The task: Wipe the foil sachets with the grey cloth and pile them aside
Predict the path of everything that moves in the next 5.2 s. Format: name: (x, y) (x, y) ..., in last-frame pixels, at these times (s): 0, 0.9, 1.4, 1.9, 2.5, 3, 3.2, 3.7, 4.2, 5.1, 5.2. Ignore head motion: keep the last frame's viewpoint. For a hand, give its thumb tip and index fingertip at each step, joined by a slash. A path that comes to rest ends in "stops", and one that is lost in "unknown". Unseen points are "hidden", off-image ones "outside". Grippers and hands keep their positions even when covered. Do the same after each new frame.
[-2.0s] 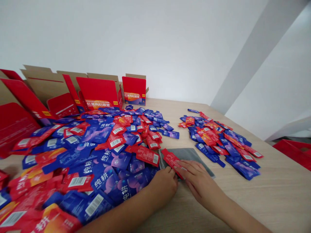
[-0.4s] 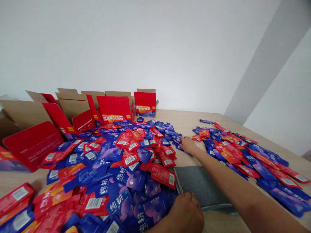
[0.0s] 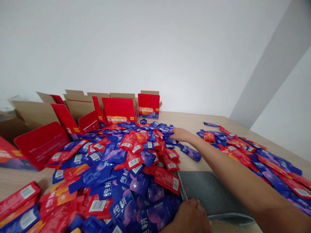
blue foil sachet: (190, 153) (184, 145) (177, 136) (174, 132) hidden hidden hidden hidden hidden hidden hidden
blue foil sachet: hidden hidden hidden hidden hidden (230, 162) (228, 160) (211, 161) (195, 184) (199, 181) (199, 181)
right hand: (171, 138)/(171, 139) (178, 141)/(177, 141) (167, 137)/(171, 133) (174, 133)/(174, 131) (201, 137)/(199, 139) (227, 162)/(224, 152) (227, 156)/(228, 154) (221, 173)/(221, 175) (204, 196)/(192, 183) (206, 199)/(193, 187) (207, 201)/(193, 188)

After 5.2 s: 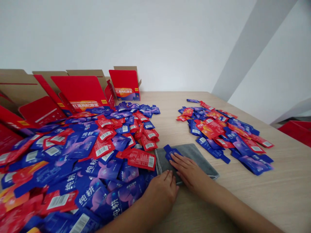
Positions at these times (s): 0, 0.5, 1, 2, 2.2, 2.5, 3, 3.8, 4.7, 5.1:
blue foil sachet: (173, 156) (179, 159) (175, 141) (172, 132) (174, 130) (124, 102) hidden hidden hidden hidden
blue foil sachet: (211, 148) (211, 148) (211, 148) (211, 148) (211, 148) (211, 148) (211, 148) (214, 144) (173, 156) (188, 153)
right hand: (179, 171)/(168, 162) (186, 176)/(175, 164) (179, 148)/(173, 138) (175, 136)/(172, 128) (171, 131)/(171, 122) (152, 102)/(151, 96) (214, 132)/(210, 132) (209, 140)/(205, 136) (177, 162)/(168, 153) (189, 151)/(183, 146)

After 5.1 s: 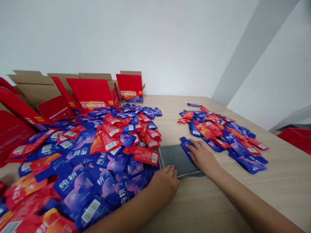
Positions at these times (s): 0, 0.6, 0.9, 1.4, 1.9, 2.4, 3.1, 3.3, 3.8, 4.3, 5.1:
blue foil sachet: (189, 150) (175, 152) (187, 149) (179, 153) (182, 138) (170, 147) (175, 132) (146, 104) hidden hidden hidden
blue foil sachet: hidden hidden hidden hidden hidden hidden hidden hidden (193, 126) (192, 135) (184, 143)
right hand: (189, 150)/(184, 145) (179, 156)/(174, 148) (190, 149)/(186, 140) (182, 165)/(175, 157) (179, 145)/(173, 137) (182, 156)/(175, 150) (172, 132)/(171, 131) (162, 107)/(159, 104) (192, 132)/(192, 125) (196, 135)/(192, 128) (189, 154)/(180, 148)

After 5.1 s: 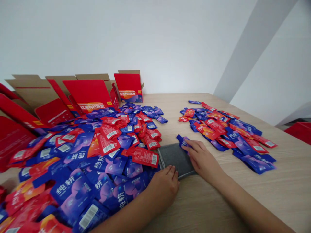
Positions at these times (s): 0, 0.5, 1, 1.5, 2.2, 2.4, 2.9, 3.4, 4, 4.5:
blue foil sachet: (185, 144) (179, 147) (184, 154) (180, 151) (173, 156) (177, 152) (177, 150) (175, 153) (171, 156) (171, 142)
right hand: (190, 155)/(181, 148) (185, 160)/(175, 154) (186, 154)/(180, 145) (180, 159)/(175, 157) (178, 163)/(170, 155) (180, 164)/(173, 159) (187, 161)/(176, 151) (182, 164)/(173, 156) (186, 169)/(174, 164) (177, 151)/(172, 148)

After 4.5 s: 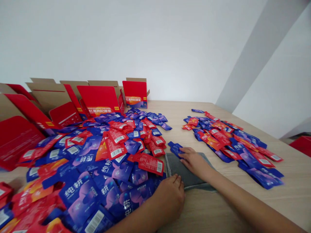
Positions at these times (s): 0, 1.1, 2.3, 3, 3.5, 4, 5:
blue foil sachet: (176, 150) (36, 187) stops
red foil sachet: (188, 127) (185, 127) (181, 161) (188, 155) (179, 163) (189, 156) (181, 163)
right hand: (182, 159)/(176, 156) (184, 129)/(183, 126) (179, 166)/(175, 155) (193, 163)/(181, 154) (187, 169)/(176, 161) (190, 162)/(185, 149) (187, 172)/(177, 168)

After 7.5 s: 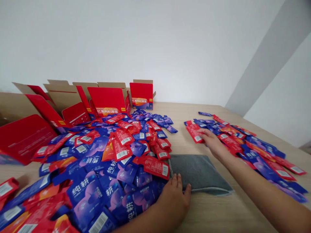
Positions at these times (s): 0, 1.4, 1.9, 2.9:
red foil sachet: hidden (192, 173) (200, 167) (181, 152)

